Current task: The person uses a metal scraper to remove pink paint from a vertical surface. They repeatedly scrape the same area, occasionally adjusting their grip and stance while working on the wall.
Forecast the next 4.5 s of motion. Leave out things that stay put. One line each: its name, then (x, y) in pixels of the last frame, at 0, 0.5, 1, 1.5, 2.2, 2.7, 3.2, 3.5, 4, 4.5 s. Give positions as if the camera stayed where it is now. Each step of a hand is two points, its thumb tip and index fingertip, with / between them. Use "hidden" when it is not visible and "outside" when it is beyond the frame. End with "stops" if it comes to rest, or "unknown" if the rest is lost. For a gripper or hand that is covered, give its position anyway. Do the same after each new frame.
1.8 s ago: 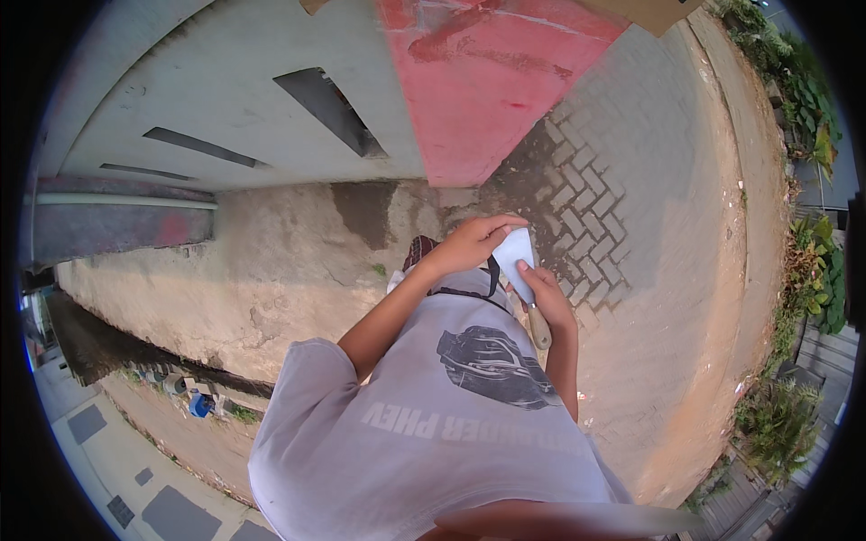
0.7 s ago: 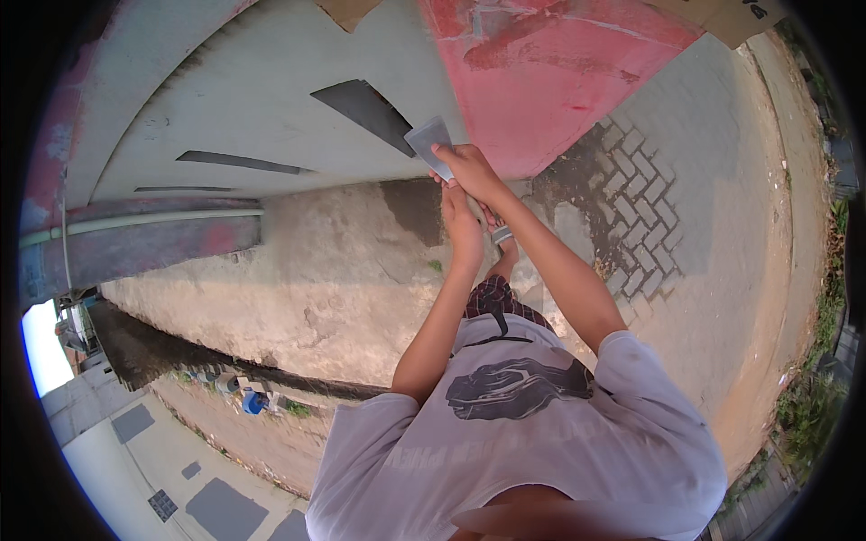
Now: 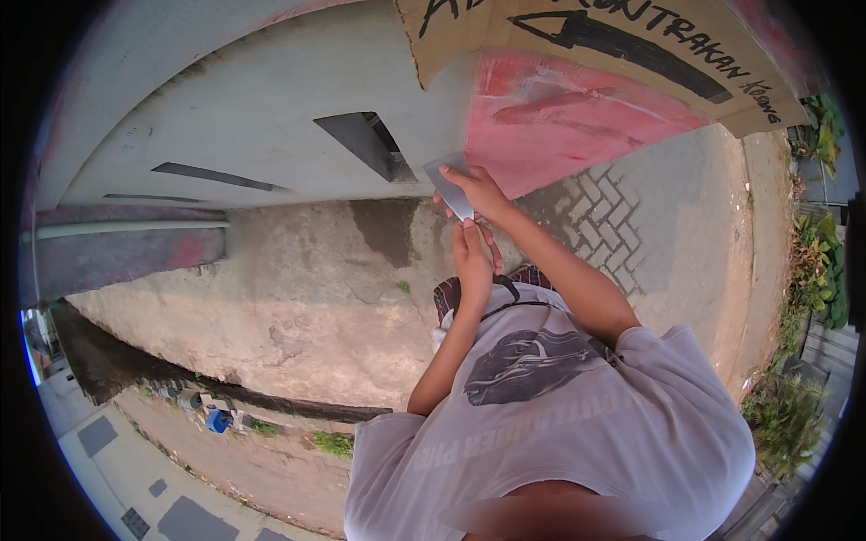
metal scraper with wooden handle: (461, 206) (468, 204) (468, 204) (477, 206) (535, 208) (582, 212) (629, 216) (556, 221) (486, 196) (493, 196)
left hand: (465, 222)/(481, 223) (473, 217)/(490, 221) (481, 215)/(494, 217) (492, 214)/(503, 212) (548, 217)/(555, 214) (595, 219)/(599, 222) (634, 228)/(635, 233) (563, 227)/(573, 227) (498, 201)/(516, 201) (505, 201)/(521, 199)
right hand: (442, 170)/(437, 180) (445, 167)/(441, 177) (445, 171)/(439, 178) (450, 173)/(445, 182) (515, 175)/(508, 187) (570, 174)/(562, 185) (627, 183)/(615, 195) (537, 194)/(533, 208) (457, 174)/(461, 188) (461, 176)/(465, 188)

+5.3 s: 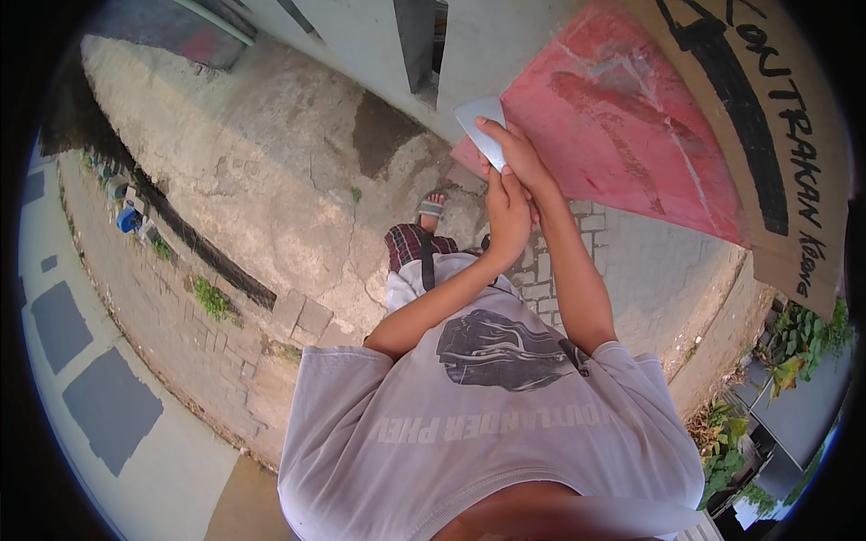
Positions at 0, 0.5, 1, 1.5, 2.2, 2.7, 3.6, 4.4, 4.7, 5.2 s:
metal scraper with wooden handle: (495, 157) (497, 160) (506, 167) (520, 180) (551, 211) (572, 234) (583, 234) (580, 220) (590, 228) (576, 210)
left hand: (506, 168)/(520, 173) (509, 170)/(522, 173) (517, 178)/(529, 186) (534, 192)/(543, 195) (563, 225)/(569, 230) (580, 249)/(583, 252) (575, 241)/(571, 262) (575, 224)/(573, 238) (581, 241)/(573, 236) (576, 199)/(568, 191)
right hand: (479, 119)/(480, 141) (482, 123)/(479, 143) (491, 131)/(487, 151) (507, 145)/(502, 165) (543, 179)/(537, 196) (570, 202)/(560, 215) (604, 227)/(579, 226) (600, 215)/(581, 218) (609, 216)/(589, 216) (581, 202)/(564, 201)

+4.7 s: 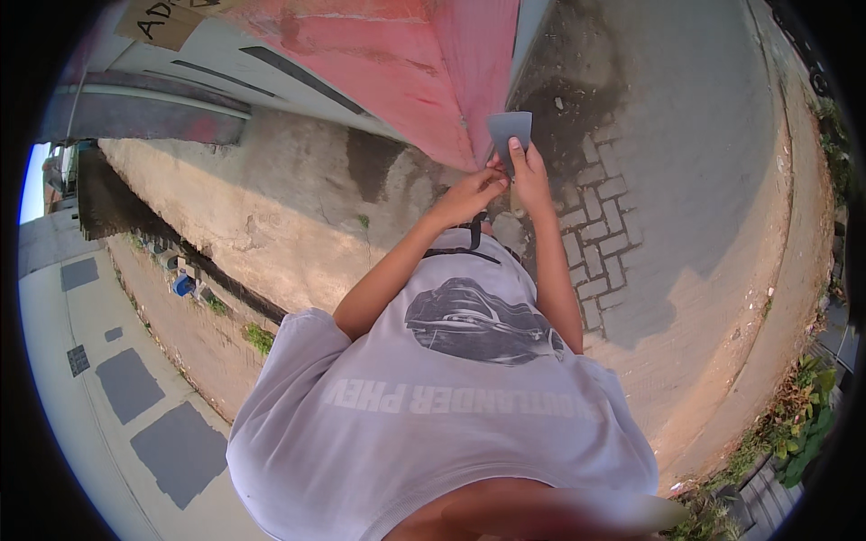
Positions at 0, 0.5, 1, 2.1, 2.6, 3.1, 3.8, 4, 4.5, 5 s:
metal scraper with wooden handle: (509, 160) (471, 144) (475, 143) (477, 140) (473, 135) (471, 129) (471, 125) (461, 114) (462, 117) (473, 118)
left hand: (501, 176)/(504, 178) (451, 130)/(452, 128) (456, 130)/(455, 127) (454, 129)/(454, 127) (452, 124)/(453, 122) (445, 120)/(444, 120) (443, 111)/(442, 112) (432, 102)/(431, 103) (422, 90)/(423, 94) (432, 83)/(436, 85)
right hand: (514, 135)/(501, 147) (470, 133)/(465, 143) (473, 131)/(468, 138) (472, 130)/(470, 141) (470, 126)/(467, 138) (466, 121)/(463, 136) (465, 113)/(458, 130) (460, 105)/(453, 120) (456, 95)/(443, 114) (472, 95)/(461, 123)

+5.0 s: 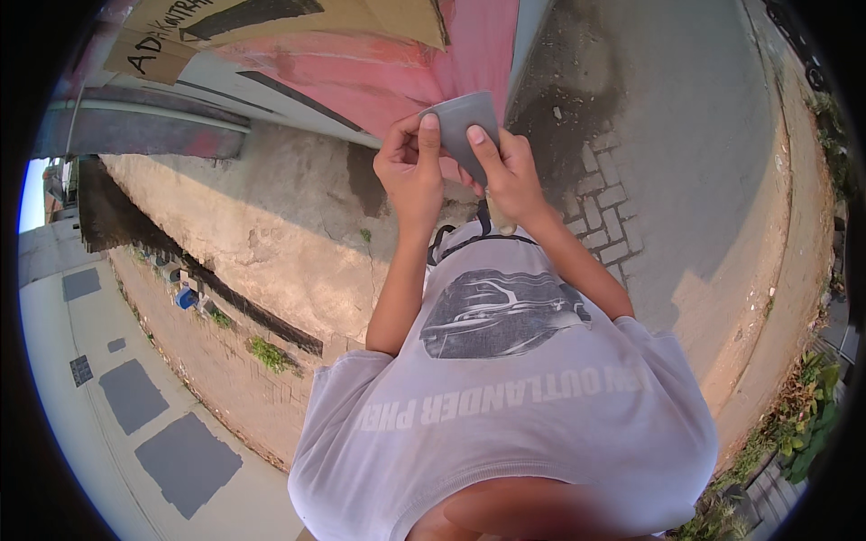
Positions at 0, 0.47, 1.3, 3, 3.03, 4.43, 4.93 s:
metal scraper with wooden handle: (474, 151) (472, 153) (466, 147) (482, 141) (482, 142) (507, 158) (522, 160)
left hand: (431, 117)/(435, 117) (427, 104)/(433, 103) (419, 89)/(431, 89) (445, 99)/(470, 126) (444, 98)/(469, 124) (465, 94)/(489, 91) (474, 96)/(497, 96)
right hand: (472, 129)/(462, 155) (476, 116)/(459, 144) (473, 106)/(457, 134) (490, 113)/(469, 130) (489, 113)/(467, 129) (467, 109)/(469, 127) (484, 123)/(487, 116)

